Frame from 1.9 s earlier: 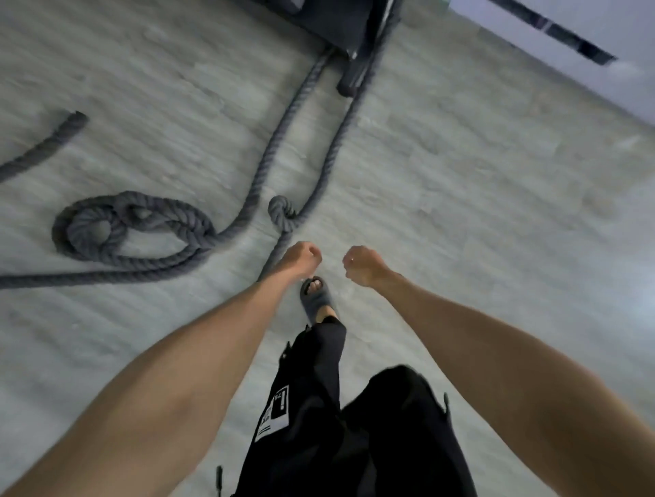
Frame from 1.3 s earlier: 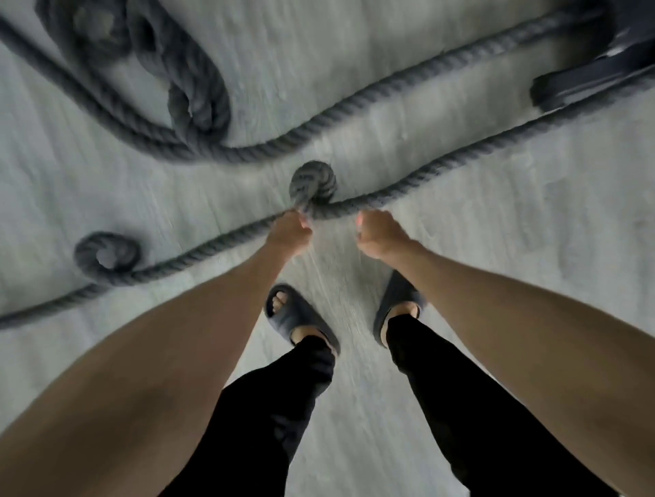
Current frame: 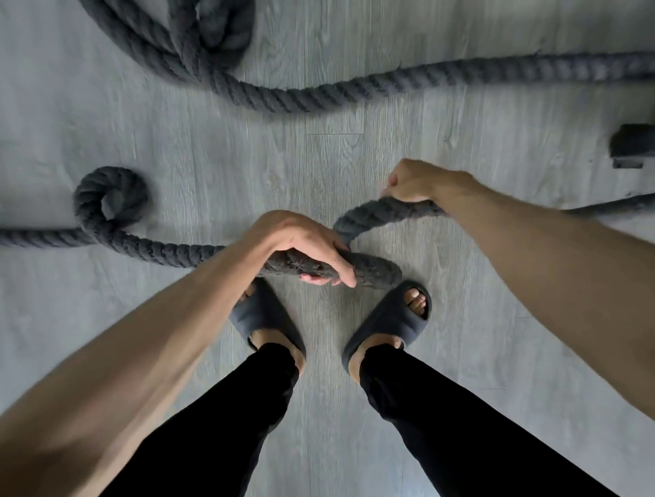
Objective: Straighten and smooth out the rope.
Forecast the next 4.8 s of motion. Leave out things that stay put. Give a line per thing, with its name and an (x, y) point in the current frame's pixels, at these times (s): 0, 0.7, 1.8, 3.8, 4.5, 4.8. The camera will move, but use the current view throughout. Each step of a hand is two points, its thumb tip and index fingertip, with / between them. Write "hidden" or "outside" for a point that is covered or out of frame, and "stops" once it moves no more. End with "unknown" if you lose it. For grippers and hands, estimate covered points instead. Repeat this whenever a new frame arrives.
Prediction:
thick dark gray rope: (360, 261) (358, 218) (336, 259) (258, 284) (258, 232) (258, 232)
left hand: (352, 283)/(331, 282) (352, 248)/(334, 252) (290, 313)/(285, 291) (199, 297)/(169, 265) (136, 310)/(152, 285) (20, 267)/(37, 260)
right hand: (382, 197)/(399, 204) (376, 214)/(389, 190) (417, 199)/(436, 221) (307, 255)/(314, 261) (172, 325)/(176, 289) (182, 332)/(196, 313)

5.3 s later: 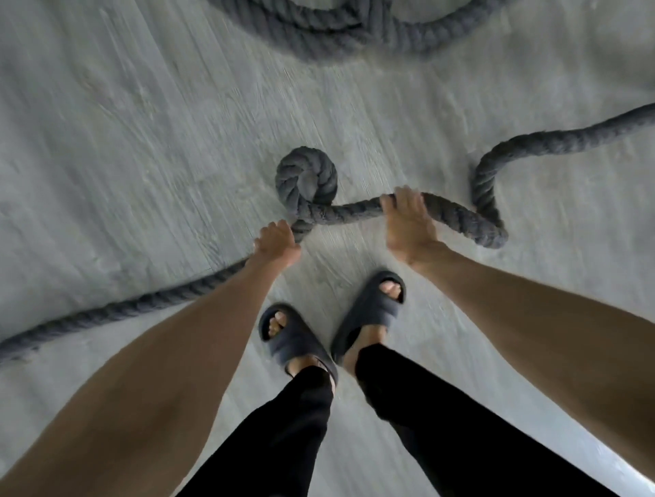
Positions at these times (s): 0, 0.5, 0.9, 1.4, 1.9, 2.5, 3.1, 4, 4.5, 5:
thick dark gray rope: (343, 213) (319, 216) (314, 236) (278, 249) (230, 189) (222, 235) (206, 307) (132, 376) (17, 460) outside
left hand: (299, 242)/(282, 227) (315, 241)/(304, 229) (283, 287)/(280, 291) (160, 329)/(138, 361) outside outside outside outside outside outside
right hand: (393, 228)/(384, 195) (311, 232)/(328, 210) (306, 178)/(332, 190) (285, 202)/(320, 185) (118, 271)/(142, 281) (49, 367)/(79, 368) outside outside outside outside

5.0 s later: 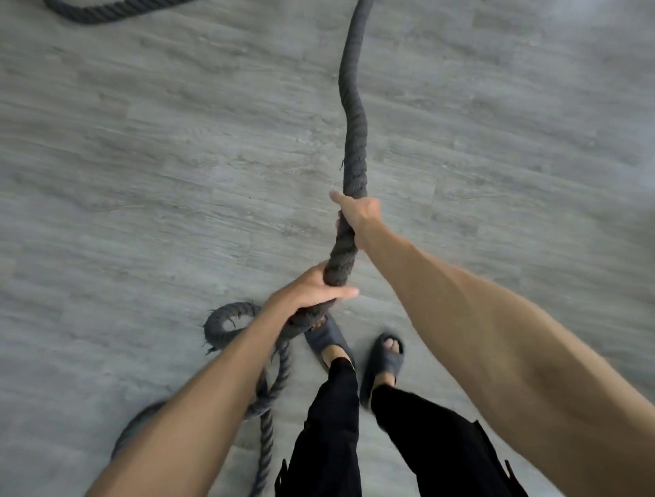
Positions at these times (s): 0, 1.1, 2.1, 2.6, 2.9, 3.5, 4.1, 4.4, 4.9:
thick dark gray rope: (344, 251) (347, 296) (278, 402) (264, 398) (264, 398) (263, 455) outside outside outside
left hand: (354, 294)/(342, 290) (334, 345)/(341, 349) outside outside outside outside outside outside outside
right hand: (330, 199)/(338, 211) (376, 352)/(346, 375) outside outside outside/(254, 496) outside outside outside outside

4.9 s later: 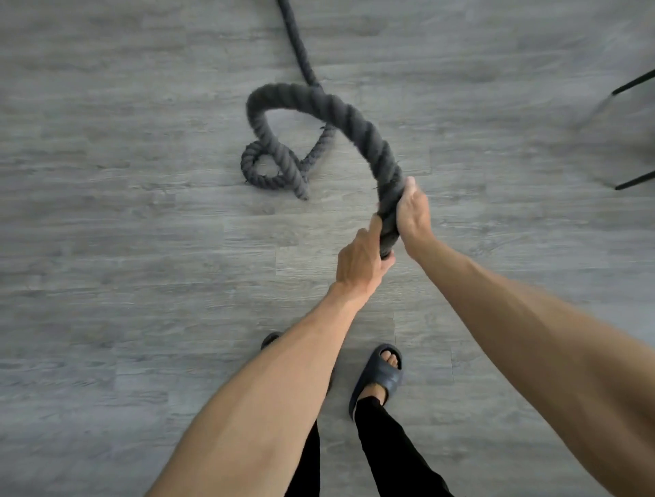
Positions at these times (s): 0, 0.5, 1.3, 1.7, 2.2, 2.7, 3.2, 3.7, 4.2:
thick dark gray rope: (297, 100) (361, 199) (302, 231) (367, 182) (288, 261) (296, 175) (356, 233) (299, 230) (263, 216)
left hand: (390, 250)/(377, 225) (406, 295)/(381, 281) (334, 248)/(318, 244) (390, 274)/(379, 242) (283, 265)/(313, 281) (297, 241)/(282, 229) (278, 248)/(286, 261) (271, 231)/(285, 242) (284, 269)/(272, 250)
right hand: (410, 187)/(392, 202) (421, 225)/(419, 238) (375, 261)/(375, 274) (383, 214)/(406, 220) (326, 305)/(324, 323) (297, 188)/(303, 209) (340, 245)/(328, 264) (292, 262)/(282, 295) (291, 219)/(290, 237)

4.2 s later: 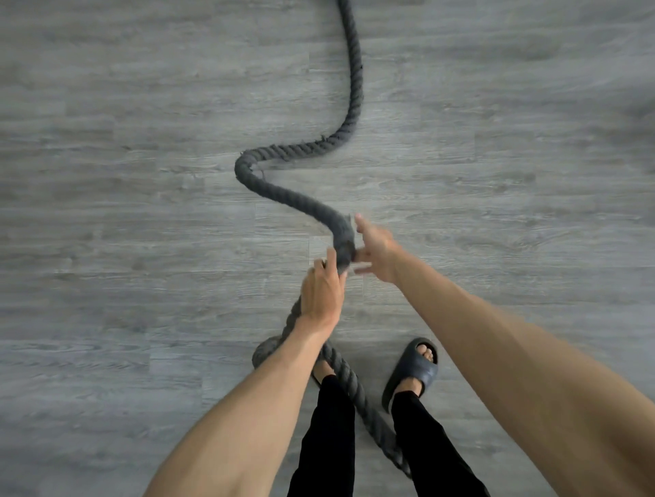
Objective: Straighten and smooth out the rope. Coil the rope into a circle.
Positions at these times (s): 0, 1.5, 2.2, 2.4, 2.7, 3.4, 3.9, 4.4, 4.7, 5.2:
thick dark gray rope: (312, 208) (402, 308) (382, 324) (382, 324) (382, 324) (432, 384) (487, 326) (487, 326) (487, 326) (540, 330)
left hand: (344, 269)/(330, 247) (368, 394)/(359, 383) (495, 381)/(485, 370) (444, 418)/(442, 392) (409, 397)/(419, 377) (589, 333)/(590, 326) (564, 397)/(563, 398) (536, 388)/(518, 368) (533, 378)/(503, 363) (570, 295)/(575, 275)
right hand: (356, 217)/(349, 234) (391, 446)/(389, 434) (556, 428)/(545, 417) (515, 442)/(520, 436) (473, 425)/(475, 401) (586, 410)/(571, 418) (598, 449)/(587, 441) (601, 390)/(592, 356) (572, 348)/(560, 324) (639, 328)/(647, 318)

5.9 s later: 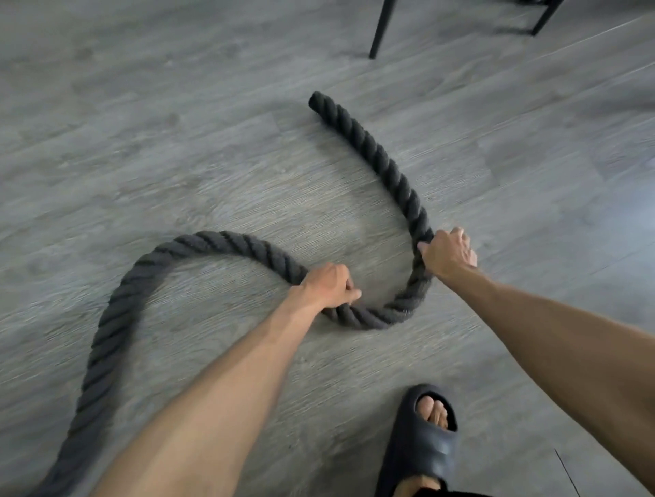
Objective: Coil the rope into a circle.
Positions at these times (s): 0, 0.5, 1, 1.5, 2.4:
thick dark gray rope: (241, 245) (316, 347) (314, 315) (318, 339) (316, 330)
left hand: (358, 300)/(347, 308) (344, 199)/(344, 196) (293, 215)/(283, 191) (304, 216)/(277, 214) (315, 270)/(316, 239)
right hand: (421, 245)/(437, 240) (401, 213)/(410, 192) (375, 211)/(387, 186) (355, 205)/(380, 199) (334, 233)/(363, 186)

